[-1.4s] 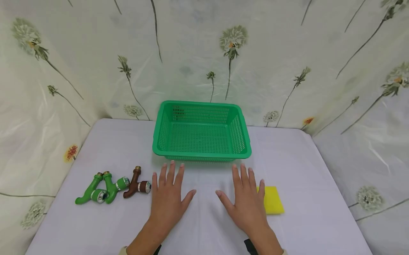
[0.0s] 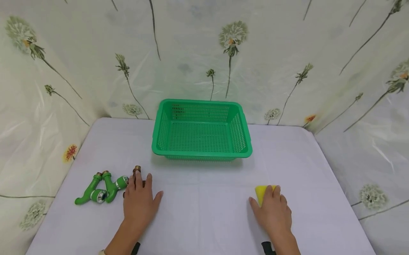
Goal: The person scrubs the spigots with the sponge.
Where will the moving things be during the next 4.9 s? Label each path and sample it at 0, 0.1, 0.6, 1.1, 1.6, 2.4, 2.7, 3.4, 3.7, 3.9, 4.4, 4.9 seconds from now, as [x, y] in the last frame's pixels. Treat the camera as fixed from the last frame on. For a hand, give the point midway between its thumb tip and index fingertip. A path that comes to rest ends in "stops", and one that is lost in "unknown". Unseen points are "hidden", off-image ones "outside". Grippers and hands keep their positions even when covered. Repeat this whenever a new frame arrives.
brown spigot: [137, 174] [136, 175] [137, 176] [161, 182] [198, 190] [197, 188] [197, 189] [197, 187] [197, 183] [194, 185] [197, 176] [195, 174]
yellow sponge: [265, 194] [264, 194] [265, 193] [259, 192] [216, 186] [216, 180] [215, 181] [215, 176] [225, 169] [209, 178] [220, 171] [213, 177]
left hand: [164, 182] [162, 182] [158, 182] [178, 182] [204, 179] [206, 175] [206, 176] [205, 173] [203, 171] [202, 169] [198, 167] [199, 166]
right hand: [267, 191] [267, 190] [271, 191] [266, 188] [224, 186] [224, 181] [223, 182] [223, 179] [231, 172] [219, 179] [228, 174] [220, 180]

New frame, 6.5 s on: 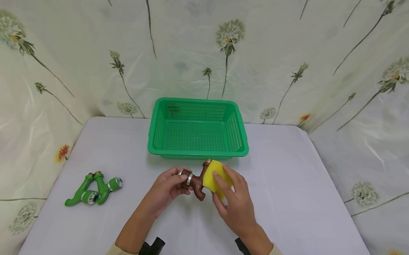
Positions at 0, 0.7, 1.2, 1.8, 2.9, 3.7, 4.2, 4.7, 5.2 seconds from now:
brown spigot: [197, 182] [204, 183] [204, 185] [199, 176] [192, 170] [190, 170] [189, 173] stops
yellow sponge: [215, 177] [220, 181] [220, 181] [217, 178] [205, 182] [207, 181] [213, 177] [206, 180] [212, 177]
left hand: [198, 173] [203, 177] [206, 182] [206, 179] [201, 175] [201, 176] [200, 178] [203, 185] [203, 180]
right hand: [222, 180] [224, 177] [226, 178] [227, 176] [214, 187] [215, 185] [220, 181] [215, 183] [219, 181]

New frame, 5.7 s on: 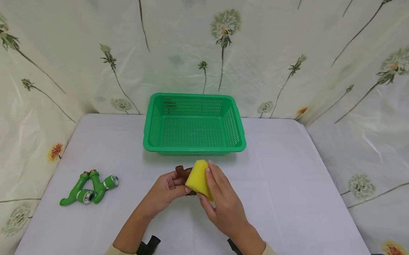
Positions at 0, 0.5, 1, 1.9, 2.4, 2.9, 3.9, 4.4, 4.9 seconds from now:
brown spigot: [183, 174] [188, 174] [189, 176] [185, 175] [191, 177] [188, 176] [190, 179] [194, 182] [190, 179]
yellow sponge: [199, 178] [211, 175] [215, 172] [201, 178] [215, 175] [205, 179] [205, 179] [214, 176] [206, 181]
left hand: [201, 178] [201, 179] [204, 180] [203, 183] [206, 181] [205, 182] [207, 188] stops
right hand: [211, 180] [223, 174] [222, 172] [213, 178] [228, 175] [217, 183] [216, 183] [223, 179] [224, 181]

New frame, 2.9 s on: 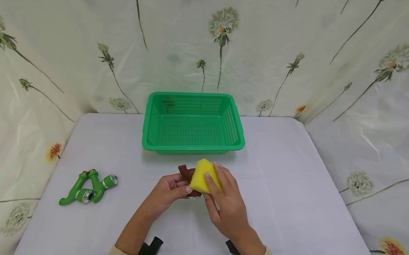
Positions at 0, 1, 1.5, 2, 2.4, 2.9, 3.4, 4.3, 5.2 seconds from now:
brown spigot: [187, 174] [188, 178] [193, 180] [189, 178] [194, 181] [190, 178] [195, 182] [187, 170] [187, 173]
yellow sponge: [204, 177] [204, 178] [213, 174] [204, 179] [219, 172] [204, 179] [221, 171] stops
left hand: [204, 181] [206, 186] [207, 185] [207, 185] [207, 187] [207, 186] [208, 187] [199, 172] [197, 176]
right hand: [215, 181] [214, 181] [222, 177] [222, 180] [235, 173] [222, 180] [236, 172] [229, 175] [231, 176]

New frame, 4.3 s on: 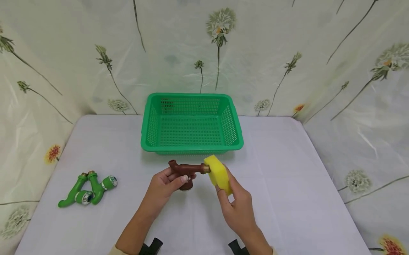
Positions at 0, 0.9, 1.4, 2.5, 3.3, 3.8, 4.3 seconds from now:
yellow sponge: [218, 174] [220, 173] [211, 184] [209, 180] [195, 185] [198, 190] [197, 191]
right hand: [228, 174] [229, 176] [220, 184] [219, 179] [203, 187] [209, 186] [208, 190]

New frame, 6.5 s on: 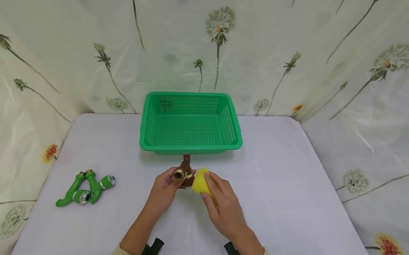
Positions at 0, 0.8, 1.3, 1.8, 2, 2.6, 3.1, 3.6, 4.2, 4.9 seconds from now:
brown spigot: [185, 171] [186, 170] [189, 170] [188, 164] [186, 161] [192, 163] [191, 164] [190, 162] stops
yellow sponge: [203, 183] [208, 180] [209, 180] [200, 183] [200, 183] [205, 179] [205, 178] [203, 171] [205, 174] [199, 183]
left hand: [198, 171] [196, 171] [198, 170] [196, 166] [195, 164] [198, 164] [194, 162] [194, 165] [191, 163] [190, 163]
right hand: [211, 181] [214, 179] [214, 177] [207, 179] [207, 178] [211, 174] [212, 174] [211, 171] [210, 174] [206, 184]

